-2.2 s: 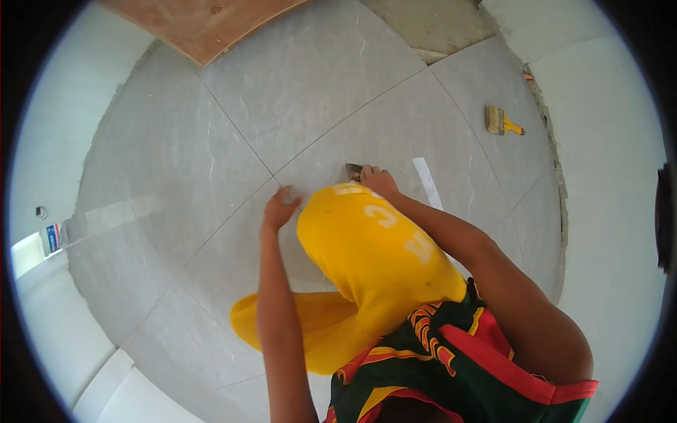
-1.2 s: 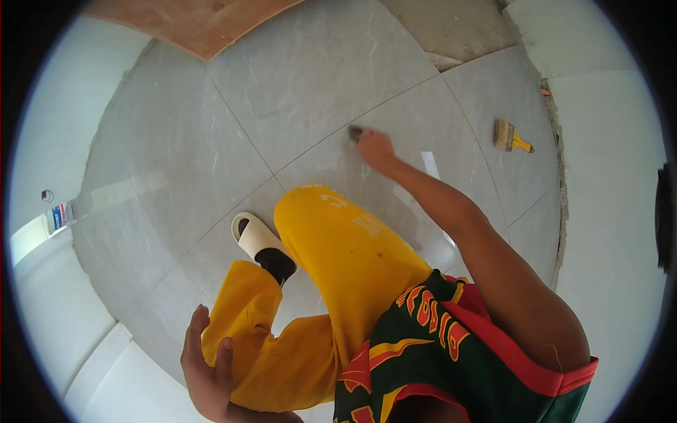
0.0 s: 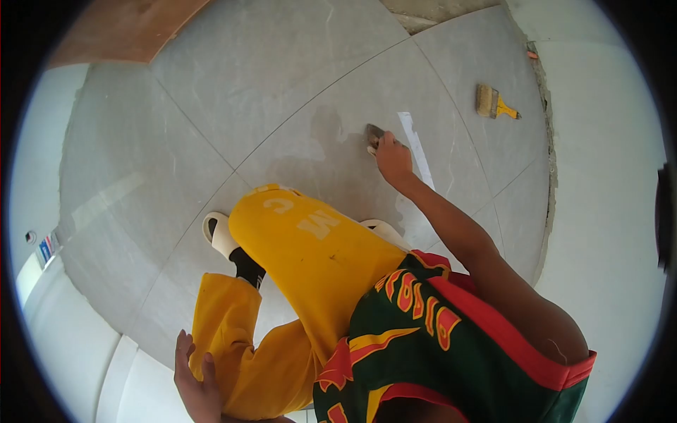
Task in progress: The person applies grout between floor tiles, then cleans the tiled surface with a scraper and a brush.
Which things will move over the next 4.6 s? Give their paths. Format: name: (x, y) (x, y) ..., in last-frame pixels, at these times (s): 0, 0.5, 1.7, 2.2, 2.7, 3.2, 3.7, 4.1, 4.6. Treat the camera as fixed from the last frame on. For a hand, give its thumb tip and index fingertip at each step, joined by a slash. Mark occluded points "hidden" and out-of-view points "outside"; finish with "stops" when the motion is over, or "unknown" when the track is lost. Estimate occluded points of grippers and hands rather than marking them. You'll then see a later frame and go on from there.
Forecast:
dark scraper with wooden grip: (373, 135) (361, 128) (407, 139) (414, 130) (423, 160) (418, 150) (411, 148) (407, 147) (415, 138)
left hand: (205, 359)/(185, 328) (217, 385)/(198, 345) (200, 356)/(184, 334) (202, 350)/(182, 327) (204, 343)/(181, 308) (368, 114)/(367, 110) (403, 142)/(396, 150) (406, 137)/(400, 144) (418, 128)/(409, 136)
right hand: (379, 160)/(383, 157) (367, 141)/(373, 138) (419, 152)/(421, 149) (422, 148)/(425, 143) (425, 164)/(429, 170) (423, 145)/(419, 158) (414, 150)/(408, 153) (417, 145)/(407, 146) (419, 143)/(411, 142)

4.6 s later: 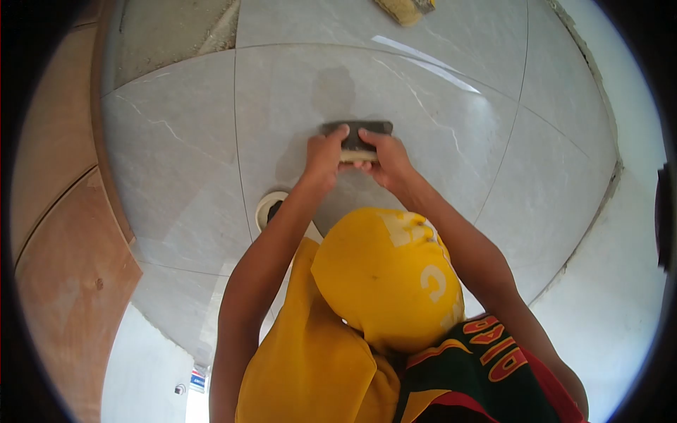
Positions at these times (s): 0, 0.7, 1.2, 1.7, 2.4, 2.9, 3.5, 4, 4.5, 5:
dark scraper with wooden grip: (358, 140) (371, 140) (368, 158) (353, 147) (350, 148) (340, 142) (311, 86) (268, 92) (181, 156) (151, 145)
wide paintbrush with yellow handle: (410, 7) (410, 7) (410, 7) (410, 7) (410, 7) (410, 7) (410, 7) (410, 7) outside (518, 117)
left hand: (348, 129)/(352, 140) (366, 156)/(388, 160) (352, 152)/(365, 154) (341, 137)/(356, 151) (336, 134)/(351, 144) (333, 129)/(342, 142) (295, 90)/(319, 90) (261, 174)/(271, 153) (197, 153)/(167, 144) (158, 141)/(138, 135)
right hand: (366, 141)/(358, 147) (374, 154)/(375, 142) (367, 173)/(363, 150) (355, 165)/(350, 147) (347, 154)/(345, 139) (345, 154)/(344, 140) (322, 99)/(320, 86) (272, 107)/(272, 92) outside (510, 104)/(516, 121)

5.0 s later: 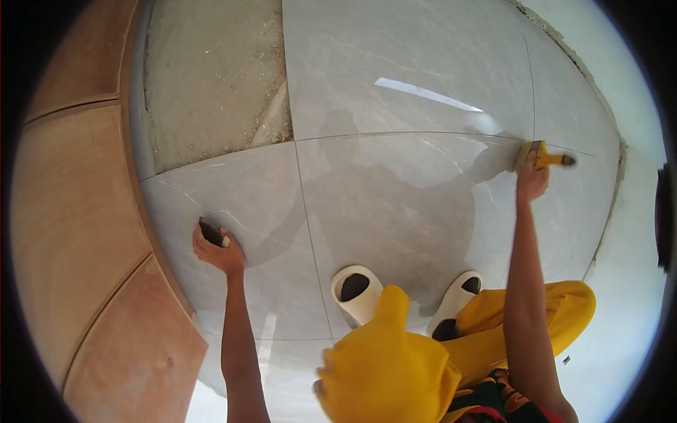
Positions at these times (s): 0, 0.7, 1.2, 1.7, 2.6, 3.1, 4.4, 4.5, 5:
dark scraper with wooden grip: (214, 234) (215, 232) (215, 232) (212, 228) (407, 274) (435, 258) (430, 269) (429, 273) (435, 263)
wide paintbrush with yellow handle: (537, 157) (547, 239) (422, 187) (356, 223) (486, 237) (506, 273) stops
left hand: (221, 228)/(198, 224) (222, 226)/(200, 223) (222, 227)/(201, 224) (221, 225)/(200, 220) (396, 283)/(413, 268) (437, 267)/(447, 255) (433, 260)/(427, 266) (433, 261)/(426, 266) (440, 254)/(433, 261)
right hand: (531, 151)/(537, 162) (546, 231)/(543, 236) (401, 183)/(410, 172) (344, 232)/(356, 215) (481, 232)/(478, 232) (510, 272)/(506, 273) (439, 265)/(432, 269) (442, 262)/(435, 266) (444, 259)/(438, 262)

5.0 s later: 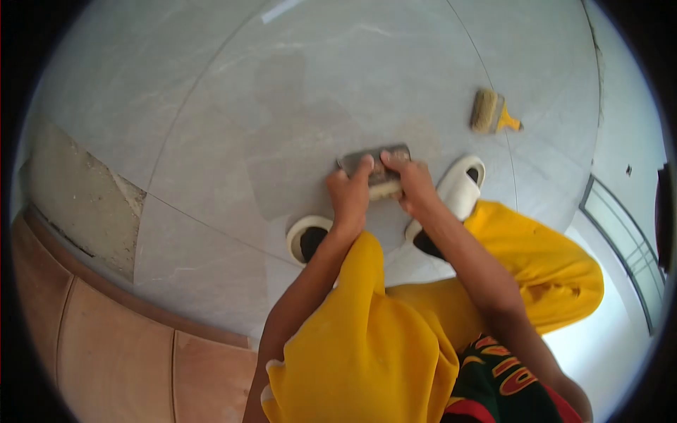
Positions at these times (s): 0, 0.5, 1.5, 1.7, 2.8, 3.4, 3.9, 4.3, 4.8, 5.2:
dark scraper with wooden grip: (377, 170) (373, 162) outside outside outside outside outside outside outside outside
left hand: (369, 159)/(373, 169) (361, 149)/(365, 156) (153, 232)/(140, 237) stops
right hand: (386, 157)/(383, 164) (378, 142)/(377, 148) outside outside outside outside outside outside outside outside

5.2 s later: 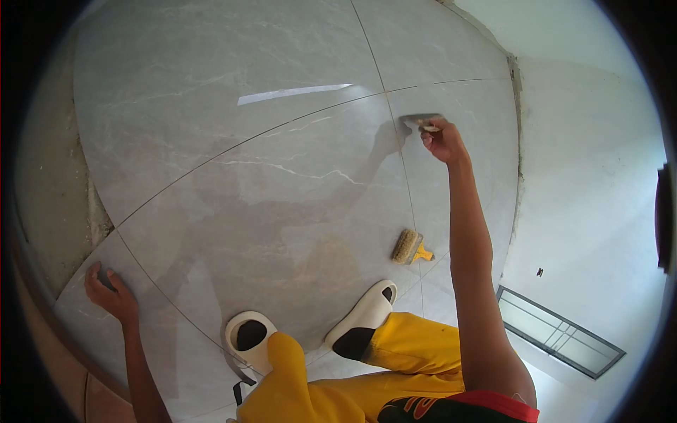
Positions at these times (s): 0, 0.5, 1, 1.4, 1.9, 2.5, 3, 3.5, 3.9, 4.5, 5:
dark scraper with wooden grip: (423, 123) (409, 101) (415, 102) (390, 98) (284, 239) (128, 285) (128, 284) (127, 282) (127, 284) (125, 284) (145, 299)
wide paintbrush with yellow handle: (413, 249) (413, 249) (413, 249) (413, 249) (413, 249) (400, 190) (342, 72) (350, 52) (342, 99) (322, 150) (270, 177)
left hand: (107, 271)/(95, 264) (106, 272)/(94, 265) (105, 270)/(93, 263) (106, 272)/(96, 264) (306, 253)/(273, 200) (137, 280)/(104, 269) (137, 280)/(104, 267) (139, 280)/(104, 265) (137, 280)/(102, 269) (138, 284)/(102, 271) (142, 297)/(114, 272)
right hand: (428, 119)/(427, 122) (414, 95)/(416, 98) (418, 92)/(419, 94) (390, 92)/(388, 89) (394, 228)/(401, 222) (394, 183)/(394, 187) (325, 75)/(338, 85) (333, 48)/(346, 64) (336, 100)/(330, 110) (309, 157)/(303, 159) (255, 201)/(269, 183)

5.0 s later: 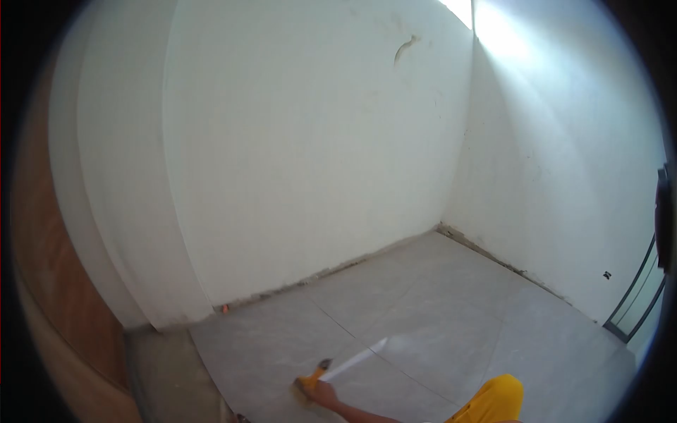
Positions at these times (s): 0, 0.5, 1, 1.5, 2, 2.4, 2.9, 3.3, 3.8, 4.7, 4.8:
dark scraper with wooden grip: (260, 415) (284, 386) (302, 408) (326, 382) (318, 374) (319, 370) (343, 357) (337, 361) (331, 360) (322, 396) (305, 413)
wide paintbrush with yellow handle: (310, 383) (379, 380) (409, 378) stops
left hand: outside/(242, 417) (302, 397)/(277, 375) (285, 396)/(298, 395) outside outside outside outside outside outside outside/(261, 419) (297, 413)/(293, 409)
right hand: (304, 387)/(311, 385) (377, 376)/(387, 372) (303, 403)/(299, 410) (329, 377)/(327, 384) (322, 372)/(321, 375) (321, 365)/(319, 368) (340, 357)/(339, 361) (334, 361)/(336, 363) (329, 361)/(332, 362) (320, 404)/(324, 399) (318, 413)/(321, 402)

